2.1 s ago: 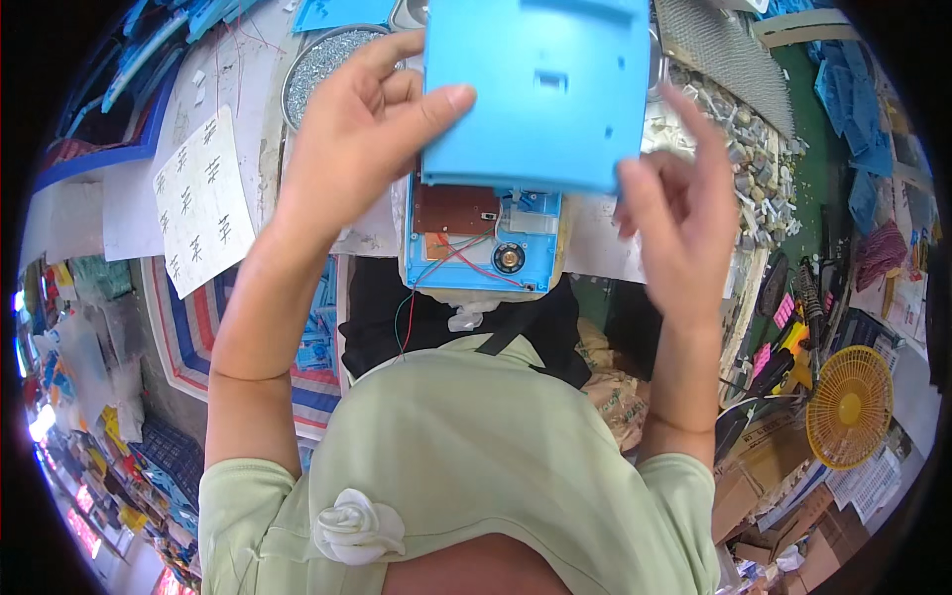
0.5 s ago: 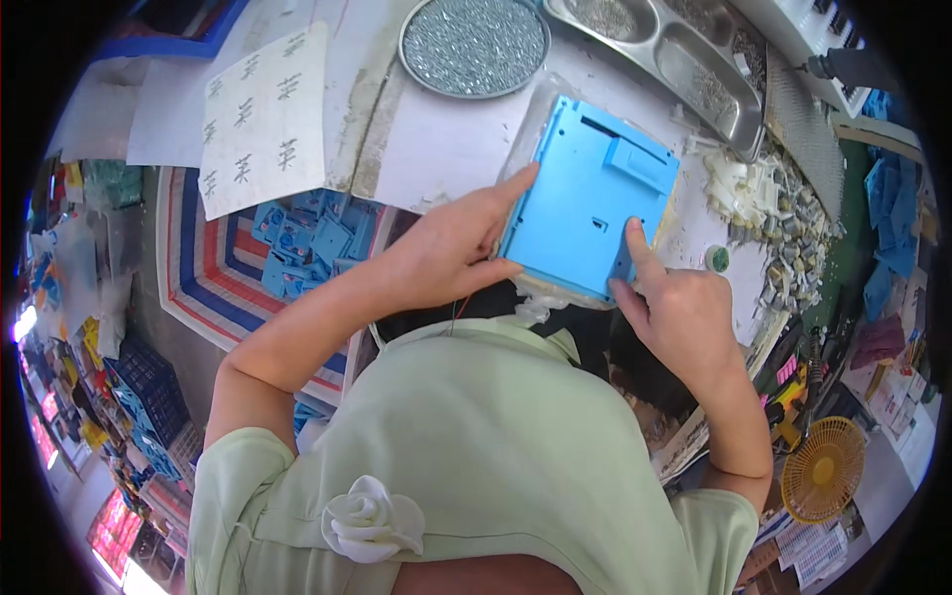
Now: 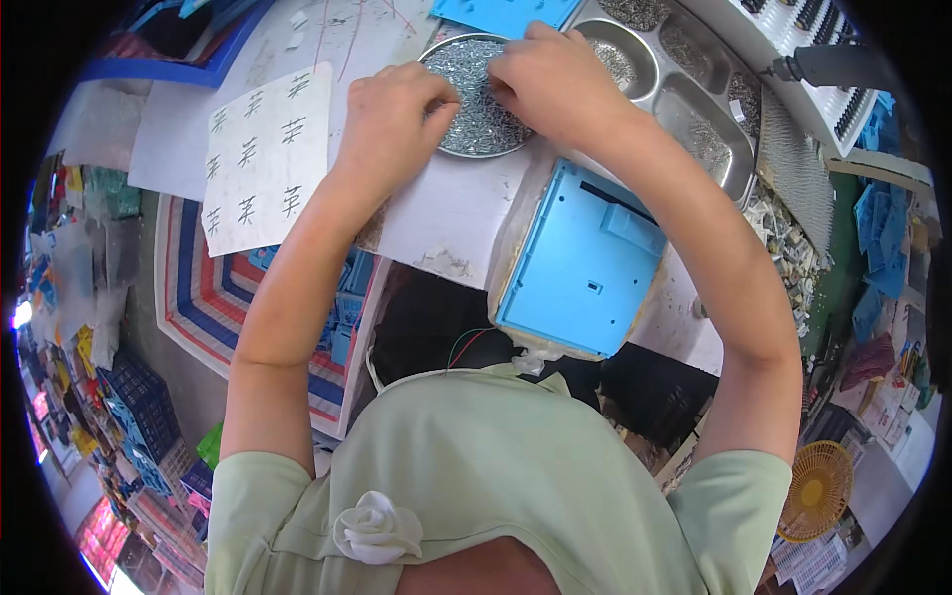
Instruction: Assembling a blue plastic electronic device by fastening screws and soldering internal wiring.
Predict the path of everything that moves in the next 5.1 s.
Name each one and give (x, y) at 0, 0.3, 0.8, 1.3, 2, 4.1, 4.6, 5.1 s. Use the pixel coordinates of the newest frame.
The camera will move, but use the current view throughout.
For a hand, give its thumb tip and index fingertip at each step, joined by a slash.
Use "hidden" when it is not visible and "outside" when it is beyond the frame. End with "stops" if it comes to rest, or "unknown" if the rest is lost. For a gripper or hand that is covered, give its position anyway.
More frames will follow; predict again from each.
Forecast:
grey electric screwdriver: (840, 65) (840, 65) (840, 65) (840, 65) hidden hidden (821, 387) (817, 342)
left hand: (451, 107)/(445, 100) (459, 85)/(444, 83) (562, 192)/(533, 188) (523, 135)/(492, 126) (460, 110)/(450, 103) (479, 111)/(465, 105) (609, 301)/(615, 291) (505, 116)/(509, 90)
right hand: (503, 94)/(508, 87) (530, 67)/(535, 64) (676, 212)/(678, 210) (652, 213)/(662, 217) (506, 52)/(511, 55) unknown

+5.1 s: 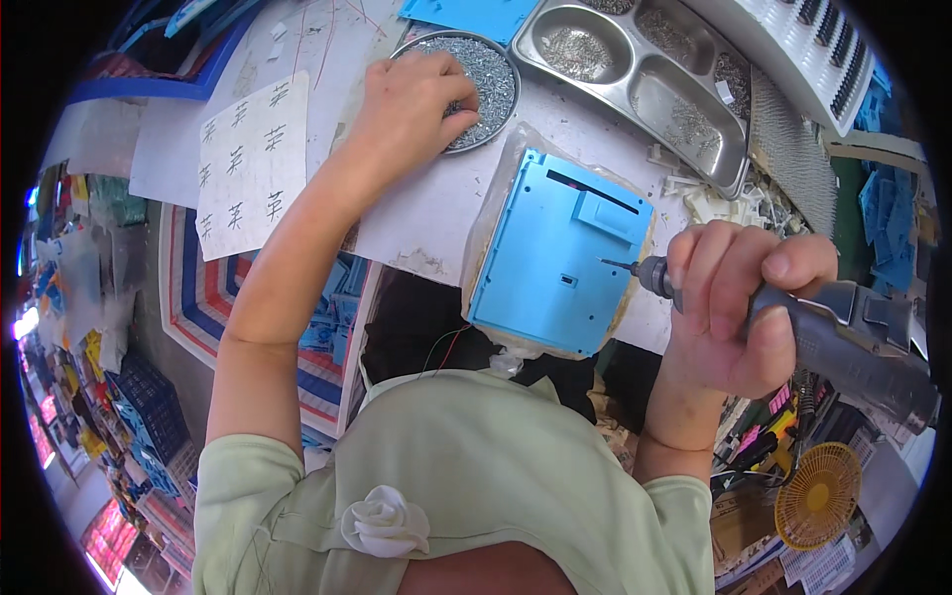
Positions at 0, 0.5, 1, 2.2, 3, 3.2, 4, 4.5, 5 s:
grey electric screwdriver: (796, 324) (747, 454) (667, 459) (751, 500) (757, 493) stops
left hand: (475, 110)/(478, 83) (455, 95)/(443, 93) (558, 287)/(559, 278) (592, 404)/(583, 391) (599, 400)/(590, 396) (600, 389)/(586, 388) (585, 372)/(578, 374) stops
right hand: (779, 350)/(784, 269) (689, 468)/(721, 411) (594, 426)/(621, 418) (710, 558)/(733, 510) (709, 543)/(734, 494) (707, 540)/(733, 493) (710, 541)/(740, 492) stops

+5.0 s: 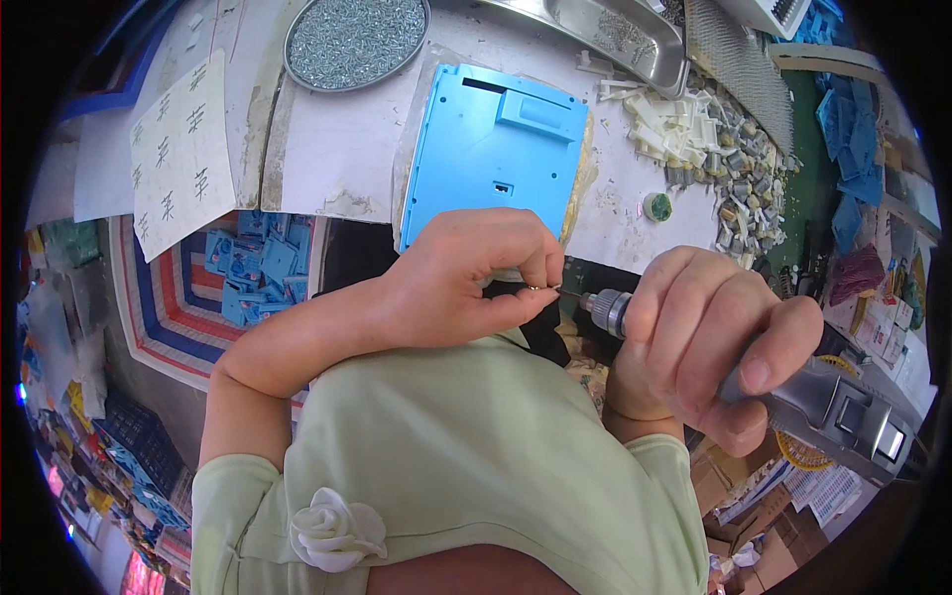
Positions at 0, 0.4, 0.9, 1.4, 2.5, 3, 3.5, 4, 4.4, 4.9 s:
grey electric screwdriver: (776, 384) (769, 384) (772, 433) (769, 417) (716, 381) (727, 375) (669, 333) (714, 223) (779, 238) (793, 256)
left hand: (537, 296)/(527, 290) (531, 313)/(513, 307) (550, 288)/(524, 283) (550, 271)/(523, 278) (506, 216)/(505, 202) (511, 221)/(504, 210) (510, 228)/(513, 211) (508, 233)/(510, 218) (522, 227)/(508, 214) (556, 216)/(527, 217)
right hand: (728, 457)/(755, 382) (726, 473)/(742, 394) (741, 530)/(772, 462) (749, 515)/(783, 452) (638, 388)/(666, 327) (597, 344)/(638, 307) (541, 317)/(585, 277) (611, 202)/(638, 182) (761, 294)/(767, 202) (785, 311)/(782, 221)

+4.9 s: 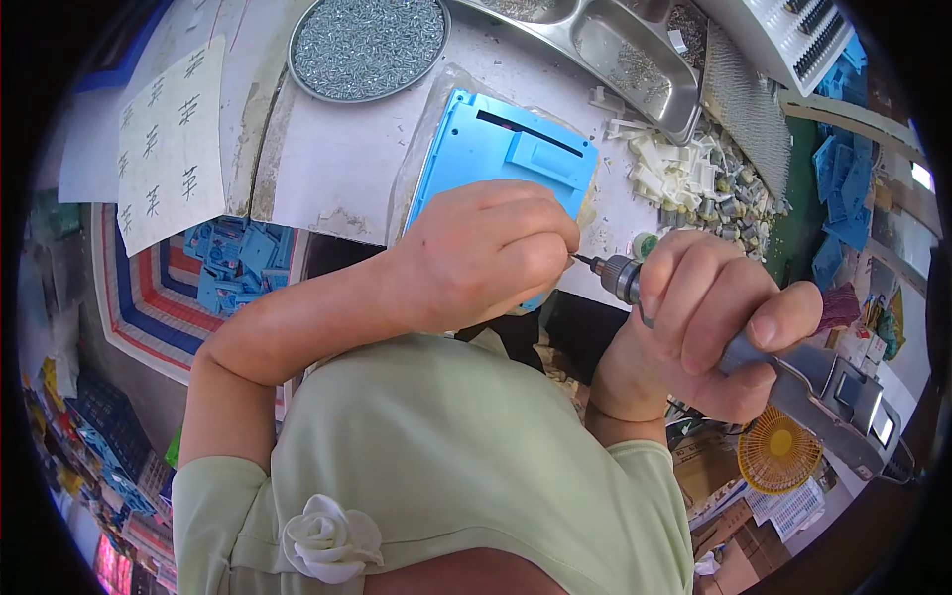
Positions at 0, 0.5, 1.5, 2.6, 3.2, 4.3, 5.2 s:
grey electric screwdriver: (773, 364) (777, 381) (772, 372) (759, 172) (769, 302) (631, 18) (693, 201)
left hand: (554, 260)/(529, 265) (546, 252)/(525, 261) (527, 255)/(533, 245) (496, 240)/(504, 232) (495, 231)/(491, 217) (479, 240)/(448, 242) (468, 227)/(457, 216)
right hand: (755, 408)/(771, 333) (751, 435)/(775, 368) (744, 388)/(752, 314) (671, 128)/(676, 124) (741, 442)/(742, 303) (511, 18)/(533, 3) (633, 273)/(605, 132)

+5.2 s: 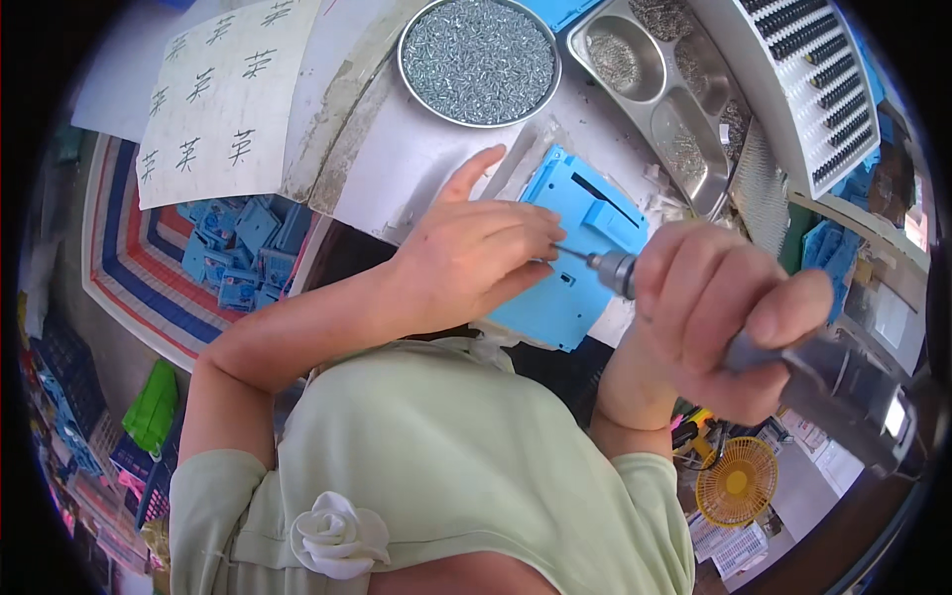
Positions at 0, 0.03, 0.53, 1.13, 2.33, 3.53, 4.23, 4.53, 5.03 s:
blue plastic back cover: (570, 250) (570, 250) (570, 250) (570, 250) (570, 250) (570, 250) (212, 217) (221, 298) hidden
blue device body with wires and speaker: hidden hidden hidden hidden hidden hidden (217, 224) (221, 301) hidden
grey electric screwdriver: (781, 357) (773, 370) (745, 406) (657, 399) (607, 467) (762, 420) (845, 362) (839, 292) (841, 276)
left hand: (535, 270)/(534, 260) (533, 266)/(534, 258) (525, 270)/(534, 265) (472, 71)/(455, 63) (408, 215)/(444, 149) (547, 287)/(575, 278) (151, 219)/(127, 189) (186, 304)/(182, 315) unknown
right hand: (751, 380)/(752, 306) (756, 413)/(759, 337) (721, 430)/(722, 361) (518, 360)/(567, 325) (510, 432)/(542, 399) (725, 395)/(723, 374) (823, 328)/(826, 314) (820, 267)/(823, 251) (811, 255)/(828, 239)

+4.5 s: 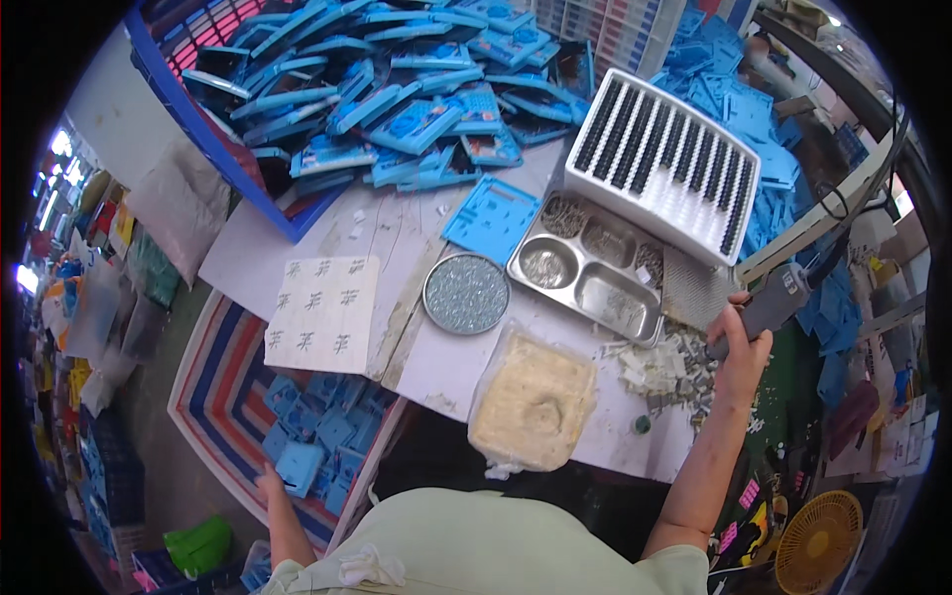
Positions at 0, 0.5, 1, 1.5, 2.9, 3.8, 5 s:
grey electric screwdriver: (765, 309) (759, 298) (774, 316) (749, 254) stops
open blue device body with brown circuit board: hidden hidden outside (402, 105) (535, 396) stops
left hand: (268, 458)/(261, 467) (425, 74)/(419, 57) (382, 4)/(382, 1) (370, 116)/(373, 114) (490, 451)/(506, 434) (521, 445)/(551, 416) (526, 416)/(539, 374)
right hand: (729, 307)/(732, 296) (719, 306)/(734, 285) (733, 316)/(746, 297) (593, 372)/(609, 335) (569, 412)/(577, 420) outside/(456, 588) unknown

